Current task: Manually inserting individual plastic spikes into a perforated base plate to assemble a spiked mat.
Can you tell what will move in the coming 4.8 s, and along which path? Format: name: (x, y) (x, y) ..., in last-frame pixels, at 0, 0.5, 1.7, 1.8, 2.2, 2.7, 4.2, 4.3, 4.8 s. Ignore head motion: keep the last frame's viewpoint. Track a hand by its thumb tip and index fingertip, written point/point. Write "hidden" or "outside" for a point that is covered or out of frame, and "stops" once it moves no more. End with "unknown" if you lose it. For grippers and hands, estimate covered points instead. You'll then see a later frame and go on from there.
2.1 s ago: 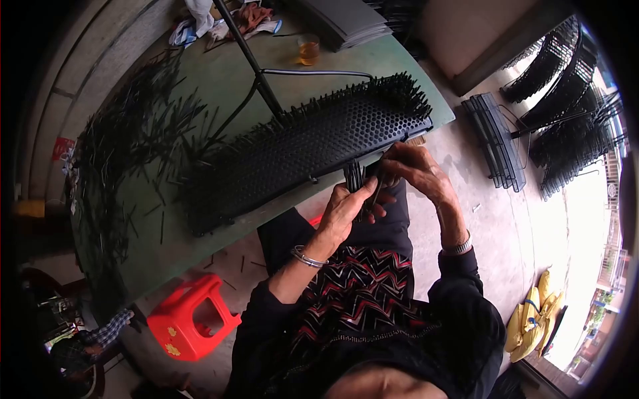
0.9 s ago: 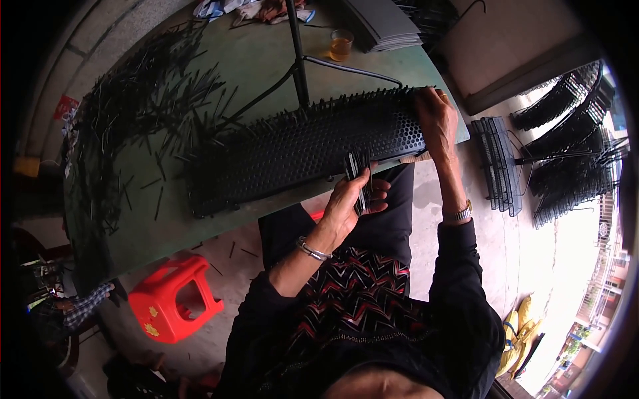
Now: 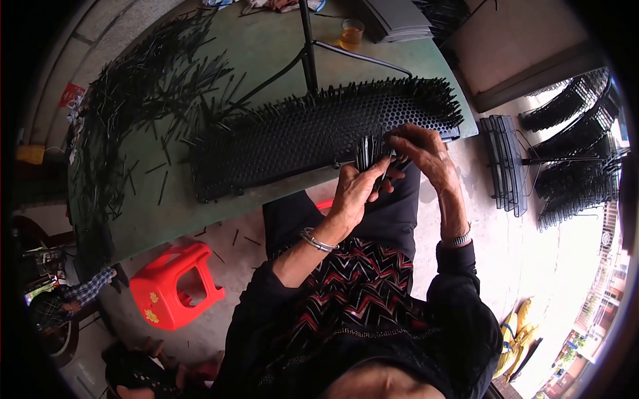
right hand: (393, 140)/(390, 138) (402, 141)/(398, 139) (431, 85)/(431, 77) (429, 85)/(428, 77) (428, 86)/(427, 81) (432, 87)/(431, 81) (420, 84)/(423, 77) (421, 85)/(424, 77) (417, 89)/(416, 78)

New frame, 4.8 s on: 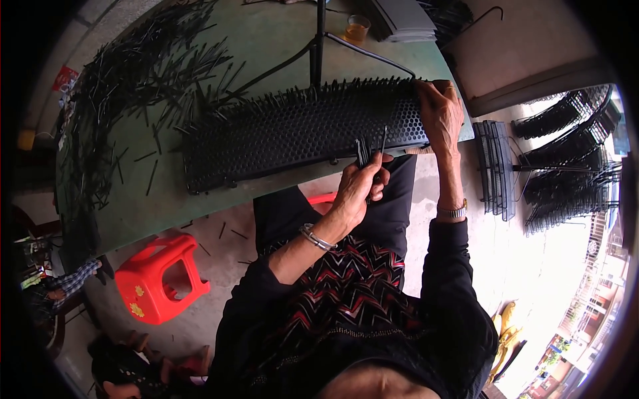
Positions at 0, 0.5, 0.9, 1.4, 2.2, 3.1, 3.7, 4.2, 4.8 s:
bundle of black plastic spikes: (367, 155) (371, 152) (363, 153) (370, 161) (372, 154) (368, 159) (370, 158) (379, 168) (378, 161)
left hand: (380, 152)/(390, 162) (390, 153)/(399, 164) (378, 147)/(388, 158) (378, 153)/(389, 161) (389, 156)/(396, 167) (377, 156)/(386, 163) (381, 158)/(390, 167) (388, 170)/(397, 183) (394, 160)/(404, 168)
right hand: (419, 90)/(418, 79) (397, 137)/(395, 132) (440, 125)/(436, 123) (447, 98)/(448, 93) (401, 142)/(398, 137) (455, 106)/(457, 101) (440, 104)/(441, 96) (435, 106)/(436, 98) (401, 148)/(397, 143)

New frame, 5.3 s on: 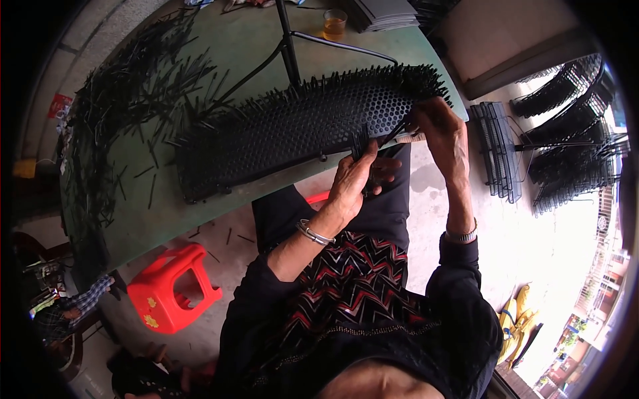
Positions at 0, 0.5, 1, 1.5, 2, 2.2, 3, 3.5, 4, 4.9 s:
right hand: (417, 113)/(415, 108) (432, 86)/(435, 80) (417, 83)/(417, 75) (420, 92)/(426, 75) (411, 127)/(408, 128) (440, 98)/(439, 92) (413, 72)/(413, 69) (395, 73)/(397, 65) (391, 72)/(393, 65) (387, 68)/(386, 59)

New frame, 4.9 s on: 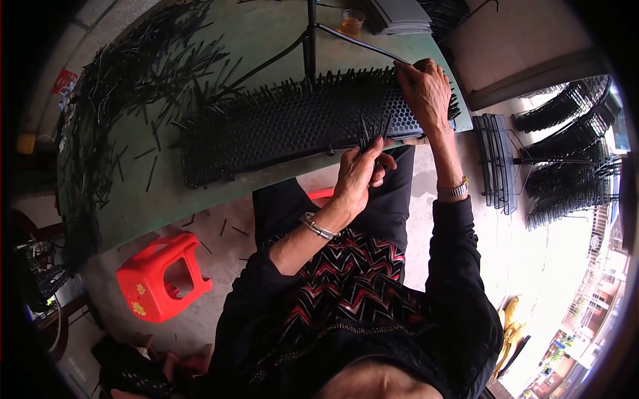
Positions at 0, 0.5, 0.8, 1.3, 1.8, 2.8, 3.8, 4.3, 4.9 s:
left hand: (380, 136)/(391, 147) (379, 135)/(390, 148) (377, 135)/(389, 146) (382, 135)/(392, 145) (376, 141)/(387, 147) (376, 141)/(387, 149) (389, 145)/(404, 157) (384, 145)/(390, 156) (372, 143)/(387, 153)
right hand: (401, 71)/(400, 63) (405, 72)/(405, 63) (404, 88)/(410, 76) (413, 123)/(409, 122) (436, 92)/(436, 86) (420, 84)/(417, 73) (412, 132)/(406, 132) (448, 98)/(448, 94) (443, 93)/(445, 91)

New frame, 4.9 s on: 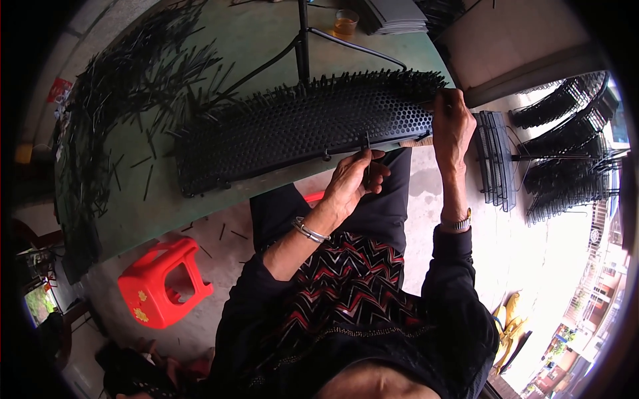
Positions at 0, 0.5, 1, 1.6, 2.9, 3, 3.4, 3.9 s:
bundle of black plastic spikes: (366, 148) (378, 146) (383, 144) (397, 157) (449, 108) (454, 108) (459, 111) hidden
left hand: (369, 146)/(383, 156) (382, 150)/(396, 161) (385, 150)/(399, 163) (401, 163)/(408, 174) (390, 167)/(400, 175) stops
right hand: (439, 94)/(441, 92) (418, 88)/(420, 86) (425, 92)/(430, 91) (412, 146)/(405, 146) (463, 104)/(461, 96) (469, 102)/(467, 94) (471, 108)/(469, 101) (455, 105)/(455, 98)

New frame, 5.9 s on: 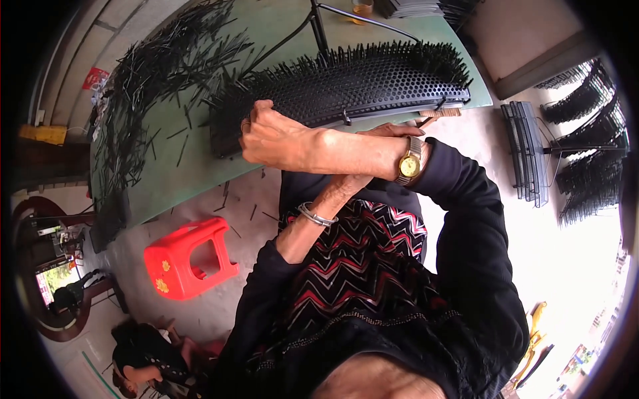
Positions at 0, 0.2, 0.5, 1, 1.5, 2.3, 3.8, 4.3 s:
left hand: (381, 127)/(408, 120) (381, 154)/(384, 133) (371, 149)/(377, 129) (355, 153)/(355, 135) (345, 157)/(345, 138) (281, 124)/(295, 125) (141, 84)/(138, 104) (144, 83)/(142, 97)
right hand: (269, 144)/(268, 133) (264, 152)/(263, 140) (257, 160)/(256, 149) (252, 164)/(250, 157) (249, 170)/(245, 165) (200, 105)/(198, 102) (207, 35)/(212, 17) (187, 46)/(192, 31)

